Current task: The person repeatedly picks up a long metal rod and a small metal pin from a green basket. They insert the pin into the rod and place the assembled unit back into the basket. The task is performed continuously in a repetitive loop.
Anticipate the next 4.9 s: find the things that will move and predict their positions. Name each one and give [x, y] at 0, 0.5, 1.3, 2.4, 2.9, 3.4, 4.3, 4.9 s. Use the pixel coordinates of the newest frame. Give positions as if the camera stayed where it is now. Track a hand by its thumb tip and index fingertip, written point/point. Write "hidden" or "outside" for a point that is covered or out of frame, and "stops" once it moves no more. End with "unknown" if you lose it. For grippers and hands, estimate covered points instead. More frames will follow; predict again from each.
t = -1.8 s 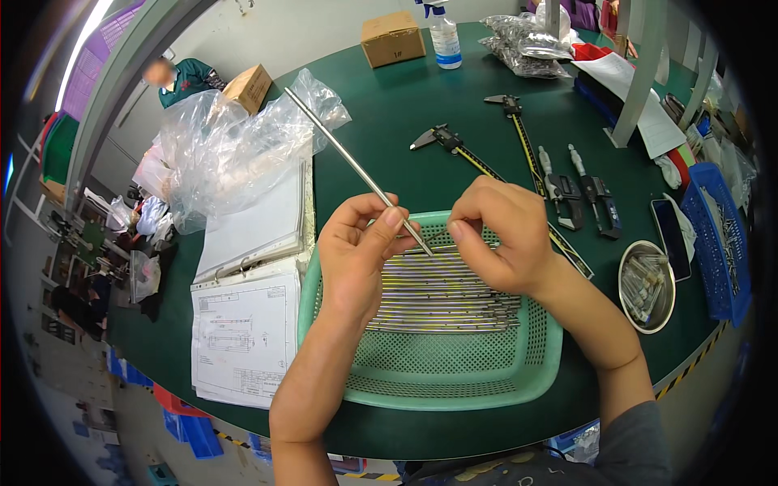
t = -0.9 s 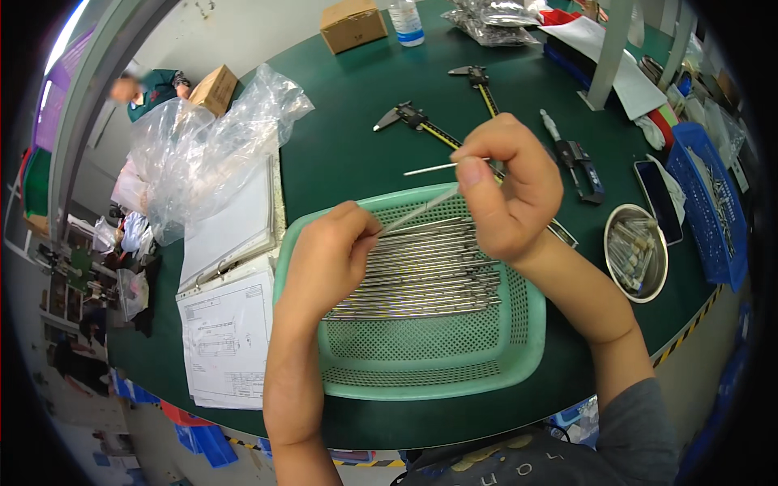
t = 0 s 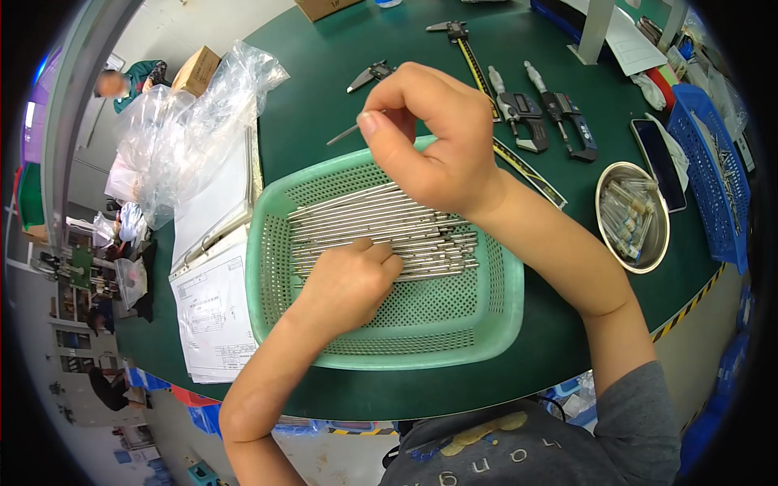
small metal pin: [356, 128] [351, 132] [382, 85] [365, 107] [353, 116] [356, 128] [353, 135] [356, 157]
long metal rod: hidden hidden [368, 167] [361, 192] [353, 189] [347, 188] stops
left hand: [388, 285]/[383, 275] [378, 282]/[382, 273] [364, 186]/[363, 175] [373, 205]/[366, 193] [368, 199]/[355, 193] [358, 194]/[348, 186] [364, 194]/[352, 188] [358, 190]/[346, 184]
right hand: [372, 121]/[383, 123] [363, 126]/[377, 127] [399, 83]/[406, 86] [378, 108]/[387, 105] [364, 123]/[374, 122] [371, 129]/[380, 128] [364, 140]/[384, 143] [374, 154]/[385, 157]

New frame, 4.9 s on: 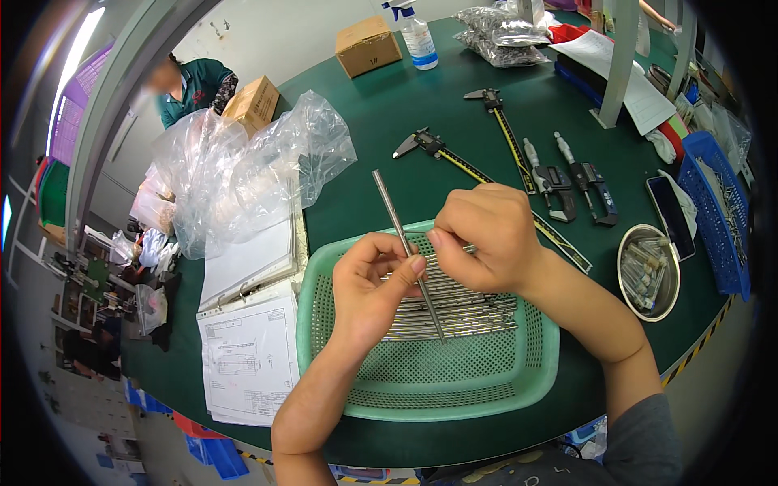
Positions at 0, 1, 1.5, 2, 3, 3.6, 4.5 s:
small metal pin: [428, 233] [422, 224] [419, 234] [415, 244] [426, 239] [434, 261] [421, 272]
long metal rod: [410, 256] [418, 255] [406, 251] [409, 249] [424, 245] [366, 235] [350, 232]
left hand: [421, 260]/[410, 254] [410, 252]/[417, 245] [394, 244]/[404, 239] [398, 244]/[407, 238] [412, 241]/[420, 232] [345, 223]/[354, 214] [323, 222]/[331, 210]
right hand: [443, 231]/[454, 235] [431, 222]/[444, 223] [441, 231]/[445, 231] [424, 245]/[434, 242] [432, 239]/[433, 231] [441, 251]/[444, 246] [432, 266]/[437, 264]

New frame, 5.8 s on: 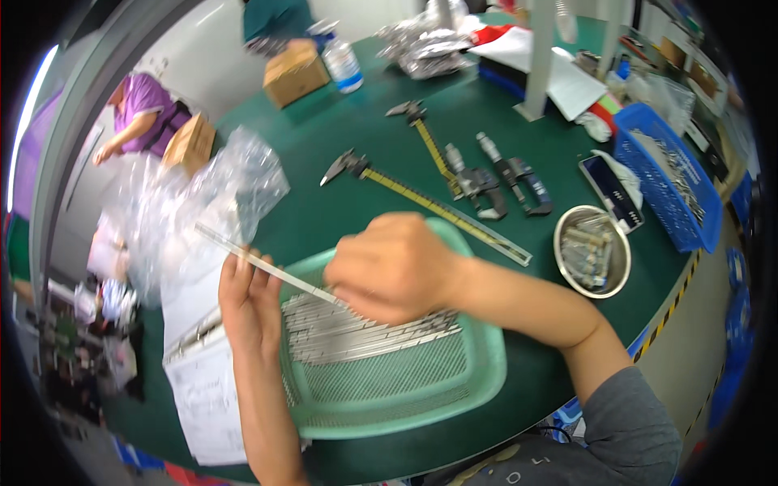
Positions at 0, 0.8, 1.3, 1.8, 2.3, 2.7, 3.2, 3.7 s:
small metal pin: hidden [356, 242] [352, 242] [352, 241] [348, 233] [343, 237] [336, 239] [352, 246]
long metal rod: [280, 275] [347, 284] hidden hidden hidden hidden hidden hidden
long metal rod: hidden hidden hidden [396, 325] [340, 294] [345, 295] [361, 296] [349, 294]
left hand: [241, 261]/[245, 245] [366, 294]/[362, 292] [405, 344]/[407, 336] [398, 335]/[394, 322] [336, 274]/[334, 268] [340, 275]/[337, 268] [351, 281]/[352, 271] [336, 276]/[339, 266]
right hand: [345, 286]/[347, 280] [369, 236]/[362, 229] [363, 236]/[363, 233] [364, 234]/[366, 228] [357, 233]/[359, 231] [356, 241]/[354, 236] [354, 240]/[354, 237] [366, 244]/[366, 243]

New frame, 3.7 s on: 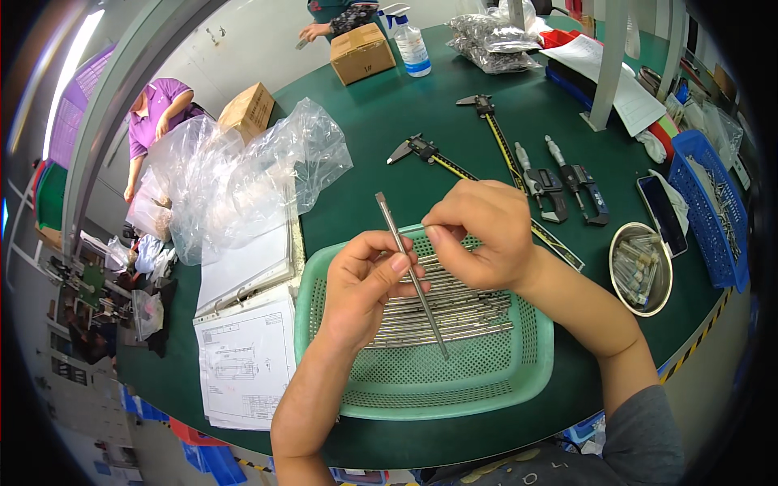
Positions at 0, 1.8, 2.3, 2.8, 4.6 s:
small metal pin: [425, 227] hidden [421, 269] [412, 252] [414, 240]
left hand: [402, 256]/[406, 246] [385, 251]/[397, 241] [390, 254]/[401, 243] [398, 252]/[405, 239] [416, 260]/[422, 247]
right hand: [438, 227]/[441, 226] [437, 252]/[455, 251] [427, 262]/[446, 258] [417, 259]/[430, 251] [423, 242]/[427, 236]

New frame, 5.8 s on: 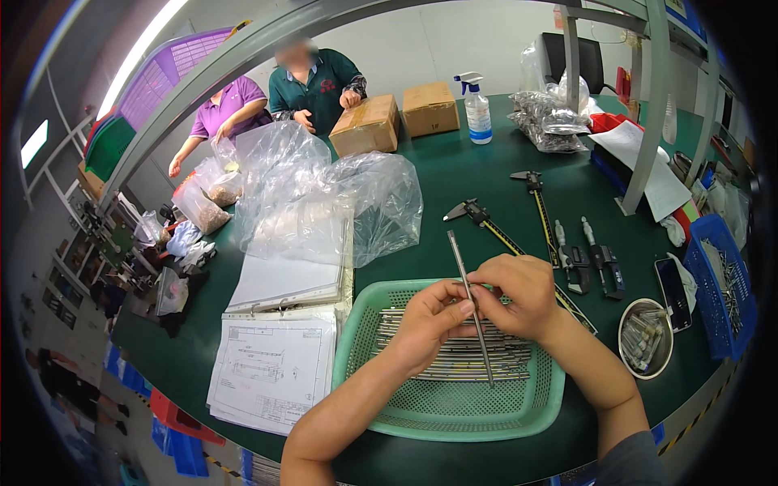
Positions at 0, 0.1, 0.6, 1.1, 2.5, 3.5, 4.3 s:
small metal pin: [470, 283] [472, 284] [479, 288] [473, 297] hidden hidden [505, 265]
long metal rod: [474, 309] [475, 310] [456, 298] [445, 290] [417, 268] [405, 259] [445, 302]
left hand: [470, 302]/[475, 296] [469, 304]/[474, 297] [443, 282]/[447, 276] [430, 276]/[435, 267] [418, 271]/[417, 254] [435, 280]/[421, 248] [423, 311]/[439, 297]
right hand: [480, 287]/[479, 279] [479, 286]/[479, 280] [485, 287]/[488, 284] [482, 296]/[484, 294] [471, 302]/[475, 298] [481, 288]/[484, 285] [513, 258]/[512, 261]

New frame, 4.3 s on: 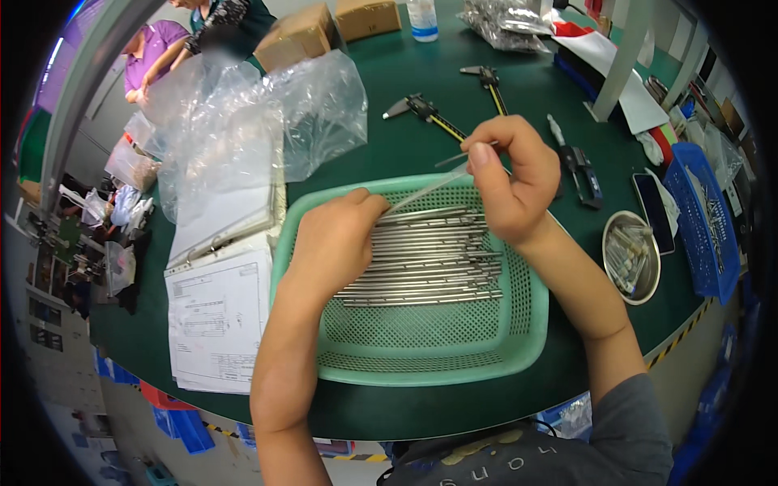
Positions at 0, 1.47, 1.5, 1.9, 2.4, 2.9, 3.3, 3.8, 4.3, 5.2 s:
small metal pin: [463, 156] [449, 143] [447, 143] [445, 152] [422, 148] [442, 156] [416, 169] [434, 179] [424, 179] [411, 197]
long metal rod: hidden [415, 221] [415, 221] [418, 220] [424, 225] [419, 220] [423, 221] [408, 212] [408, 210] [403, 204]
left hand: [366, 224]/[383, 205] [414, 217]/[408, 194] [416, 217]/[410, 194] [417, 217]/[414, 196] [422, 226]/[422, 201] [418, 216]/[415, 194] [421, 220]/[416, 199] [405, 208]/[399, 187] [405, 207]/[398, 185] [397, 197]/[392, 174]
right hand: [473, 146]/[472, 150] [458, 146]/[458, 139] [457, 146]/[458, 139] [453, 153]/[455, 148] [448, 152]/[447, 147] [458, 157]/[459, 155] [439, 172]/[442, 172] [445, 179]/[450, 177] [435, 182]/[439, 183] [418, 201]/[434, 197]

